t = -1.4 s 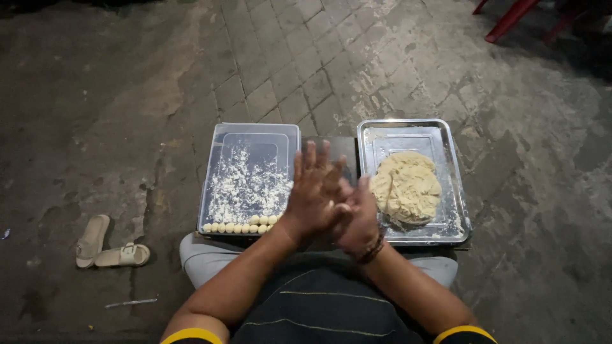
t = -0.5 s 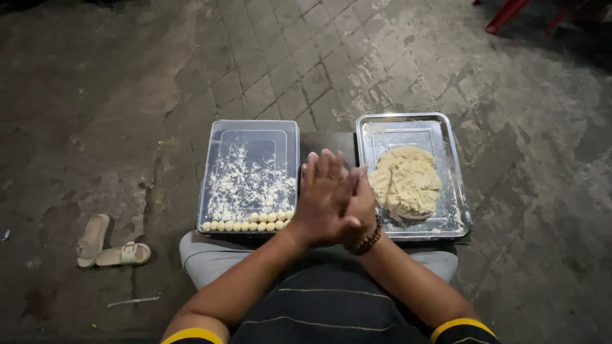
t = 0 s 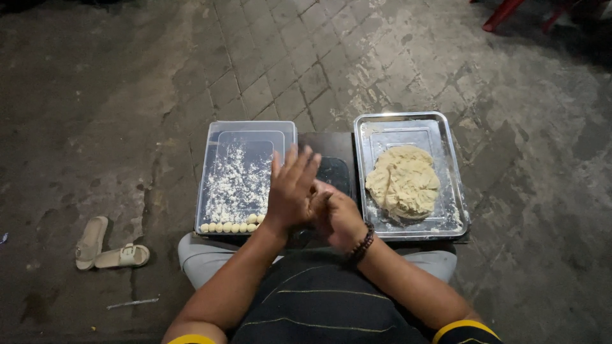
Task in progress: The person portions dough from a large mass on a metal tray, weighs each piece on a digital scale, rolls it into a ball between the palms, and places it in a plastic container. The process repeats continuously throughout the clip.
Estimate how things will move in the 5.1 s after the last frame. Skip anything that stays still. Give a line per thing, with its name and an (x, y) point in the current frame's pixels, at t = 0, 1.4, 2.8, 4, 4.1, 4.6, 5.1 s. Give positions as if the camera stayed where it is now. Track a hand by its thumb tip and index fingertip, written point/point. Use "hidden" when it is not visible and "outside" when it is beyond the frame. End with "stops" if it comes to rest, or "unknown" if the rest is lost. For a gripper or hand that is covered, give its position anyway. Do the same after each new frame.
left hand: (333, 194)/(320, 157) (241, 213)/(240, 206) (253, 217)/(254, 211) (256, 220)/(258, 215) stops
right hand: (317, 187)/(306, 181) (374, 187)/(362, 186) (375, 198)/(371, 188) (384, 188)/(382, 188) (383, 190)/(382, 190) (387, 179)/(387, 173) (406, 165)/(405, 162)

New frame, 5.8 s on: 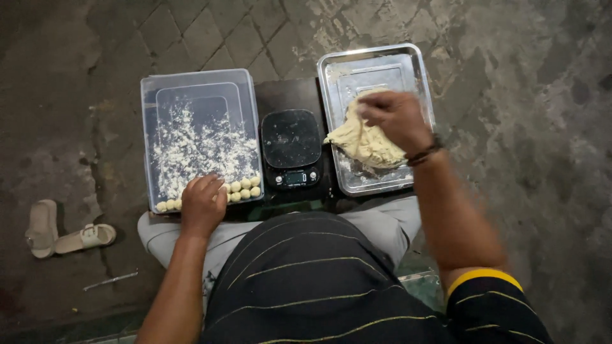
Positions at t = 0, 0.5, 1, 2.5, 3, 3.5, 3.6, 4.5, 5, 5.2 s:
small piece of dough: hidden (290, 142) (289, 143) (291, 142) (288, 142) (293, 142) (290, 141) (293, 155) (296, 160) (290, 150)
left hand: (224, 188)/(223, 182) (217, 194)/(219, 186) (220, 193)/(220, 187) (224, 194)/(223, 188) (238, 190)/(239, 182) (274, 164)/(273, 151) (283, 160)/(282, 144) (296, 163)/(295, 152) (295, 161)/(294, 158) (290, 151)/(289, 148)
right hand: (361, 111)/(358, 98) (282, 138)/(289, 131) (287, 144)/(288, 138) (344, 144)/(348, 143) (287, 144)/(293, 143) (290, 145)/(290, 137) (292, 141)/(294, 131) (294, 155)/(297, 150) (311, 160)/(309, 159) (343, 141)/(344, 136)

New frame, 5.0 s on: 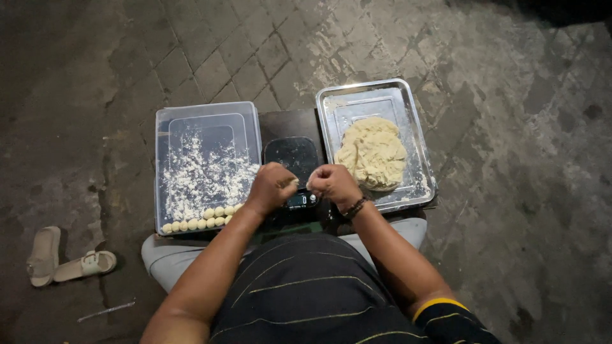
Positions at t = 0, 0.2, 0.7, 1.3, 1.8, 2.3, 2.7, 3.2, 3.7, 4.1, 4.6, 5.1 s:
small piece of dough: (295, 183) (290, 174) (291, 174) (292, 173) (290, 168) stops
left hand: (295, 184)/(294, 181) (291, 175)/(289, 172) (288, 171)/(287, 171) (287, 176)/(286, 173) (286, 174)/(286, 172) (290, 176)/(287, 176) (283, 168)/(285, 158) (274, 174)/(274, 164) (269, 181)/(270, 173) (271, 184)/(272, 178) stops
right hand: (310, 181)/(308, 181) (339, 164)/(341, 160) (377, 167)/(379, 167) (380, 175)/(383, 174) (386, 180)/(387, 182) (397, 190)/(398, 162) (402, 177)/(399, 160) (368, 165)/(376, 152) (348, 182)/(355, 165) (350, 196)/(355, 182) (287, 184)/(282, 169) (286, 164)/(287, 159)

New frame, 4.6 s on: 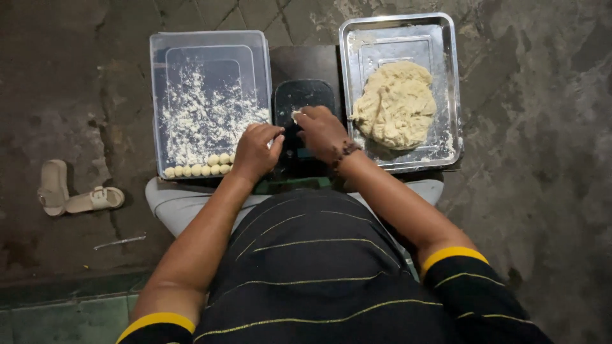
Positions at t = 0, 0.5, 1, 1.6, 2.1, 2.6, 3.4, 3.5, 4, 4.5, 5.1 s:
small piece of dough: (295, 116) (300, 113) (282, 135) hidden hidden hidden hidden hidden hidden hidden hidden
left hand: (283, 137)/(284, 130) (281, 138)/(282, 131) (279, 105)/(297, 105) (346, 150)/(344, 85) (332, 150)/(325, 67) (361, 196)/(370, 118) (370, 205)/(390, 133) (347, 167)/(348, 81) (351, 176)/(356, 99) (361, 191)/(375, 118) (359, 178)/(368, 101)
right hand: (297, 134)/(294, 118) (298, 112)/(299, 106) (279, 136)/(280, 131) (335, 99)/(306, 76) (343, 105)/(290, 81) (376, 93)/(328, 53) (358, 74)/(304, 66) (355, 107)/(301, 99) (375, 78)/(314, 65) (341, 89)/(284, 76) (319, 107)/(273, 93)

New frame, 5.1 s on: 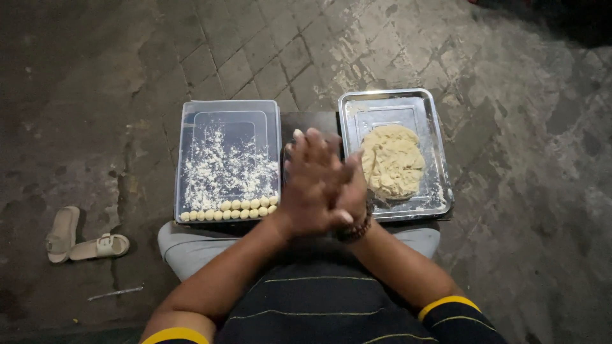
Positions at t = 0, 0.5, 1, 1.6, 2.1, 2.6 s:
left hand: (356, 220)/(360, 157) (351, 223)/(356, 161) (328, 194)/(322, 133) (356, 221)/(358, 155) (332, 196)/(325, 134) (345, 209)/(341, 149)
right hand: (321, 161)/(284, 150) (342, 159)/(300, 151) (359, 146)/(324, 142) (327, 132)/(287, 131) (343, 154)/(290, 148) (365, 147)/(320, 140)

